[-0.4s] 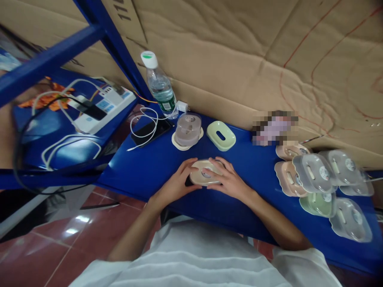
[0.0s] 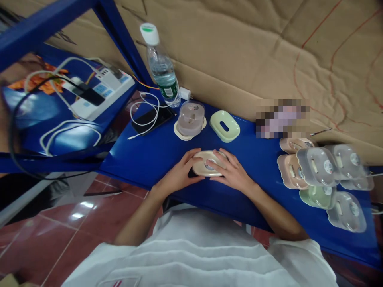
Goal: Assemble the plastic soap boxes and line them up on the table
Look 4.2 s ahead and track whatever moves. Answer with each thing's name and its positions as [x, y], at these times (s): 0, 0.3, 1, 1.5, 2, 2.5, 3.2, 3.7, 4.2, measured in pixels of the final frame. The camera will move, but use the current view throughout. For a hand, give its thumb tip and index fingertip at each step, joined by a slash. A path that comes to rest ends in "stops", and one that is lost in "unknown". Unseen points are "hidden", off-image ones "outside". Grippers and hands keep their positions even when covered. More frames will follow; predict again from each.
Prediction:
cream soap box base: [208, 165] [209, 165] [209, 166] [209, 167] [205, 166] [188, 163] [199, 168] [201, 169] hidden
clear lid with round sticker: [209, 163] [208, 164] [209, 166] [209, 164] [245, 160] [250, 164] [250, 164] [247, 167] [218, 171]
green slotted soap tray: [224, 126] [224, 126] [224, 126] [224, 126] [224, 126] [219, 137] [199, 165] [201, 168] [215, 170]
left hand: [202, 177]/[204, 161] [203, 178]/[205, 155] [203, 177]/[203, 152] [203, 177]/[204, 152] [196, 178]/[203, 166] [180, 178]/[180, 175] [189, 180]/[195, 164] [191, 182]/[197, 166] [209, 183]/[207, 152]
right hand: [212, 178]/[206, 163] [213, 178]/[209, 159] [214, 178]/[208, 162] [217, 176]/[212, 158] [243, 171]/[245, 154] [222, 152]/[218, 146] [212, 180]/[203, 174] [228, 174]/[228, 157] [218, 183]/[215, 165]

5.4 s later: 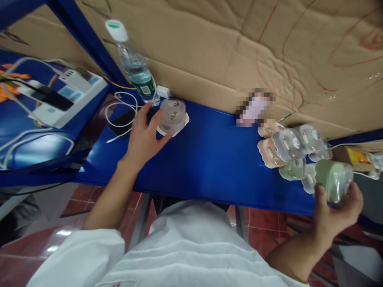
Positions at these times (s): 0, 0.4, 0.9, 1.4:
clear lid with round sticker: [305, 173] [327, 176] stops
green slotted soap tray: [295, 173] [324, 177] stops
mauve and cream lidded soap box: [172, 116] [176, 116] [188, 141] [201, 157]
left hand: [174, 134]/[166, 110] [183, 131]/[174, 111] [186, 158]/[185, 138] [196, 175]/[195, 147]

